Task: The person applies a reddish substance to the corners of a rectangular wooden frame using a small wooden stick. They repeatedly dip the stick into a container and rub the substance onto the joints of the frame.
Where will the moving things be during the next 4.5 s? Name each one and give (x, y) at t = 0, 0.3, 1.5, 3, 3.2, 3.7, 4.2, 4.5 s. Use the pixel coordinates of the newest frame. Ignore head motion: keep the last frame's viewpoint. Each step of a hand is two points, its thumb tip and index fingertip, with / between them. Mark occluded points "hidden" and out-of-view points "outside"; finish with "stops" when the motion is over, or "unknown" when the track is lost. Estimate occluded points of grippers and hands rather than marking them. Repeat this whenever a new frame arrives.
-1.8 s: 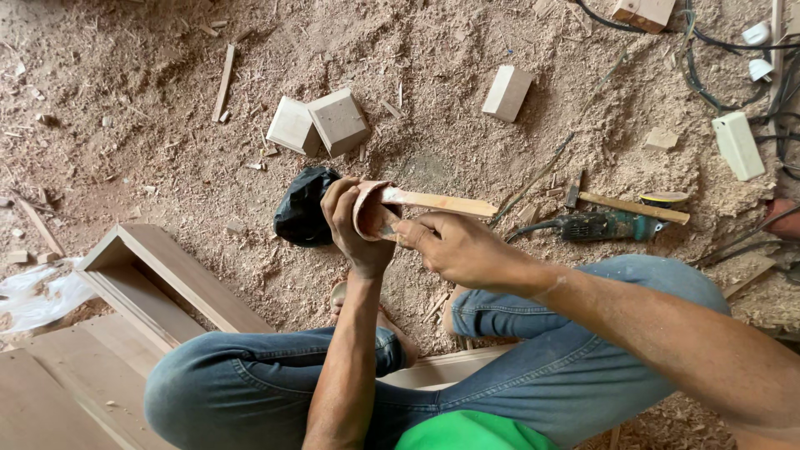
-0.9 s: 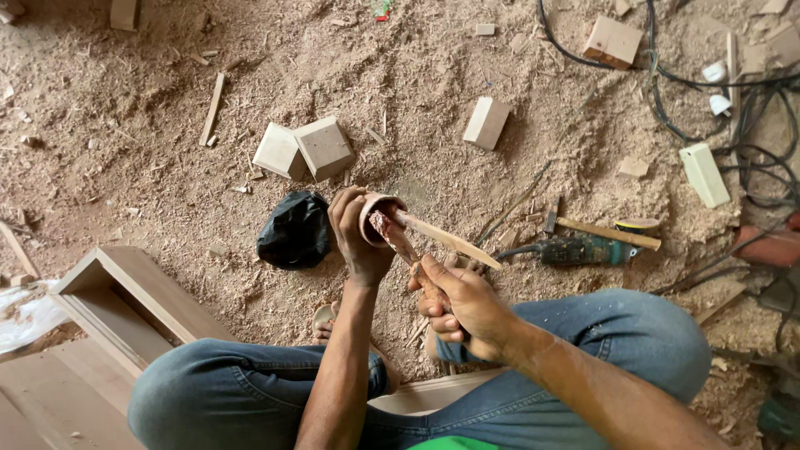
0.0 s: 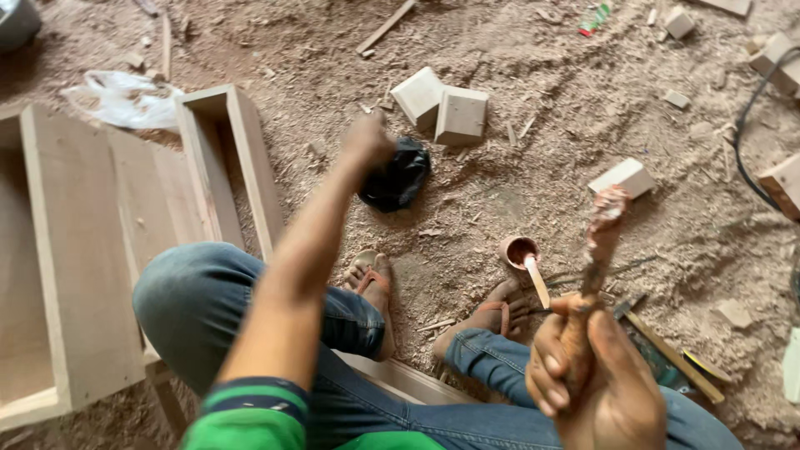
putty knife: (590, 285) (605, 284) (535, 291) (514, 229) (515, 226) (514, 226) (503, 176) (499, 176)
narrow rectangular wooden frame: (229, 181) (229, 181) (376, 198) (381, 184) (382, 184) (382, 192) (380, 188) (382, 184)
left hand: (384, 142)/(380, 132) (249, 163)/(235, 156) (376, 231)/(388, 223) (381, 222)/(387, 221) (383, 236)/(384, 226) stops
right hand: (605, 320)/(556, 309) (620, 318)/(572, 283) (530, 284)/(524, 277) (516, 253)/(514, 221) (520, 248)/(516, 217) (514, 237)/(506, 218) (498, 186)/(500, 174) (500, 194)/(499, 174)

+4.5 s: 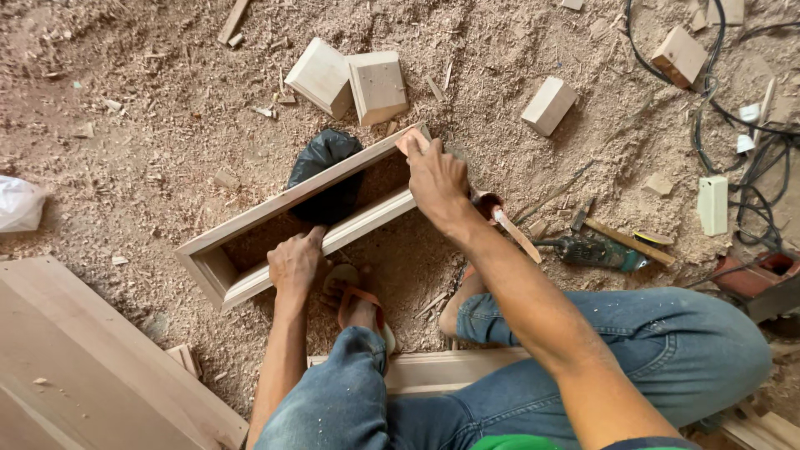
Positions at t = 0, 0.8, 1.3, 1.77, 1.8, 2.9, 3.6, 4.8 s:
putty knife: (418, 146) (404, 162) (435, 153) (453, 146) (454, 146) (471, 147) (462, 130) (538, 230)
narrow rectangular wooden frame: (314, 215) (321, 222) (318, 219) (320, 216) (320, 215) (334, 213) (333, 217) (343, 237)
left hand: (324, 250)/(317, 245) (322, 252)/(326, 243) (320, 243)/(324, 242) (322, 251)/(325, 241) (321, 252)/(325, 242) (333, 249)/(333, 239) (330, 248)/(335, 239) (343, 265)/(352, 245)
right hand: (425, 165)/(416, 143) (413, 174)/(405, 149) (423, 154)/(417, 139) (445, 147)/(430, 130) (446, 147)/(430, 129) (450, 151)/(453, 143) (463, 144)/(456, 130) (549, 196)/(521, 214)

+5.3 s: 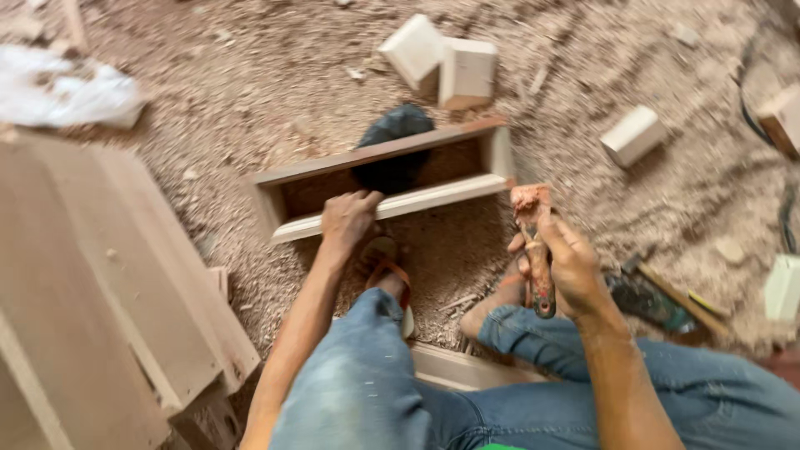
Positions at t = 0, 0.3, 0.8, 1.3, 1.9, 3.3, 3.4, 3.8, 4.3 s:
putty knife: (536, 247) (358, 214) (256, 242) (274, 241) (275, 239) (252, 140) (254, 127) (259, 137) (275, 138)
narrow rectangular wooden frame: (382, 180) (384, 174) (383, 159) (382, 159) (387, 156) (367, 164) (369, 164) (366, 166) (390, 167)
left hand: (373, 204)/(376, 202) (371, 200)/(366, 202) (380, 190)/(377, 193) (378, 186)/(380, 191) (384, 185)/(384, 192) (383, 202)/(379, 202) (383, 202)/(381, 203) (385, 206)/(382, 201) (385, 213)/(380, 209)
right hand: (545, 217)/(521, 221) (360, 215)/(349, 202) (260, 259)/(256, 235) (290, 256)/(283, 238) (288, 253)/(289, 246) (241, 183)/(235, 177) (243, 151)/(237, 156) (245, 170)/(242, 163) (249, 168)/(241, 161)

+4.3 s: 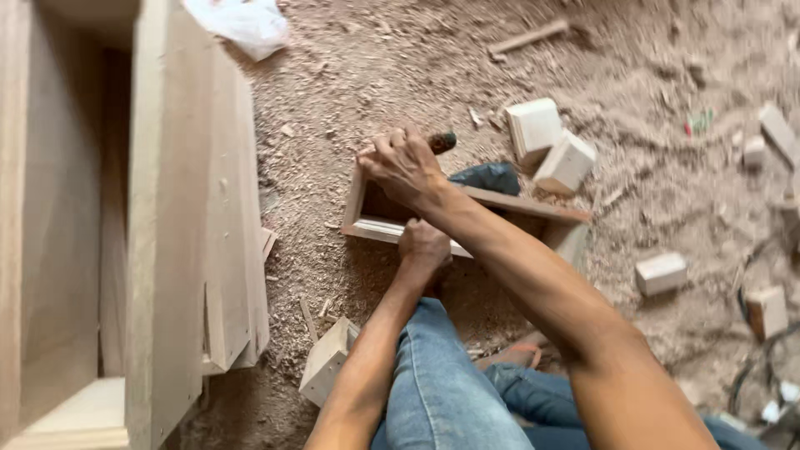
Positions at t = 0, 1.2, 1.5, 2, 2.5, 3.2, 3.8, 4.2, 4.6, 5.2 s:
putty knife: (412, 149) (655, 315) (671, 319) (661, 318) (635, 304) (588, 269) (582, 261) (584, 259) (590, 271) (584, 267)
narrow rectangular wooden frame: (466, 215) (473, 244) (485, 232) (491, 210) (484, 189) (466, 195) (459, 194) (464, 195) (458, 194) (452, 194)
left hand: (441, 251)/(439, 246) (471, 276)/(506, 217) (490, 247)/(515, 192) (488, 237)/(521, 169) (486, 218)/(511, 212) (477, 215)/(471, 220) (469, 210)/(462, 220) (474, 215)/(471, 221) (467, 213)/(462, 223) (467, 215)/(454, 227)
right hand: (374, 161)/(367, 151) (706, 313)/(670, 295) (721, 321)/(690, 298) (713, 317)/(673, 302) (676, 299)/(639, 285) (590, 277)/(591, 260) (576, 267)/(587, 252) (578, 267)/(593, 254) (577, 280)/(588, 265) (586, 283)/(580, 257)

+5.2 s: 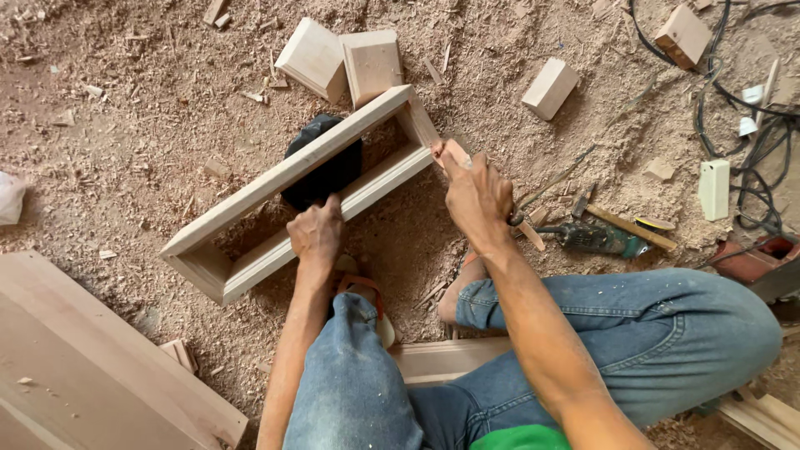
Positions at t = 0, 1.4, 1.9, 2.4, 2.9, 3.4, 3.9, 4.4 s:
putty knife: (455, 160) (452, 164) (522, 201) (571, 222) (529, 196) (462, 156) (492, 154) (492, 135)
narrow rectangular wooden frame: (304, 195) (304, 195) (318, 198) (325, 190) (325, 190) (306, 190) stops
left hand: (331, 200)/(333, 218) (333, 203)/(331, 214) (430, 174)/(451, 140) (470, 170)/(476, 169) (440, 172)/(435, 166) (370, 183)/(370, 183) (374, 181)/(373, 178) (372, 176)/(374, 177)
right hand: (467, 175)/(446, 152) (467, 185)/(458, 173) (531, 171)/(505, 174) (584, 198)/(553, 200) (533, 201)/(517, 181) (456, 171)/(454, 155) (478, 151)/(455, 155) (465, 132)/(460, 132)

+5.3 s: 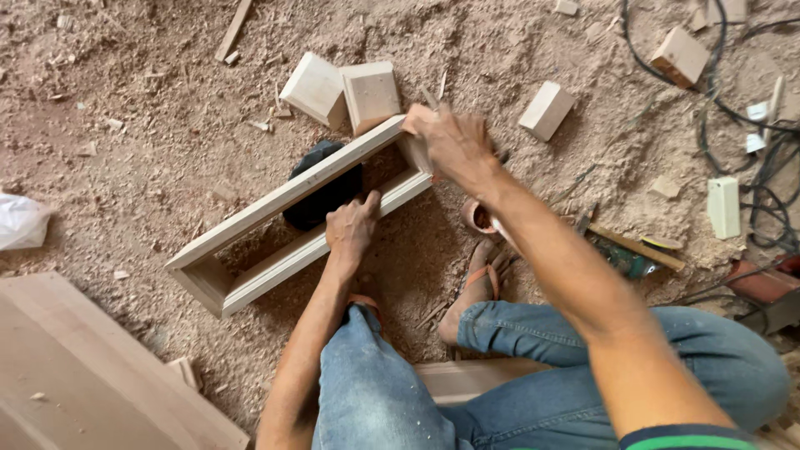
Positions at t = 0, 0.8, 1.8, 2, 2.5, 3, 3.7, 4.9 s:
putty knife: (438, 130) (261, 292) (207, 341) (215, 344) (172, 286) (147, 267) (118, 262) (117, 251)
narrow rectangular wooden frame: (304, 216) (300, 236) (268, 236) (276, 239) (265, 250) (259, 251) (259, 244) (267, 244)
left hand: (369, 208)/(372, 199) (330, 259)/(319, 249) (303, 244)/(303, 251) (306, 245)/(306, 250) (296, 252)/(301, 250) (295, 251)/(299, 251) (300, 247)/(302, 249) (297, 255)/(298, 255)
right hand: (426, 123)/(409, 121) (267, 303)/(256, 281) (227, 349)/(214, 332) (227, 354)/(224, 343) (160, 316)/(141, 309) (145, 292)/(127, 291) (147, 298)/(147, 293) (155, 292)/(148, 275)

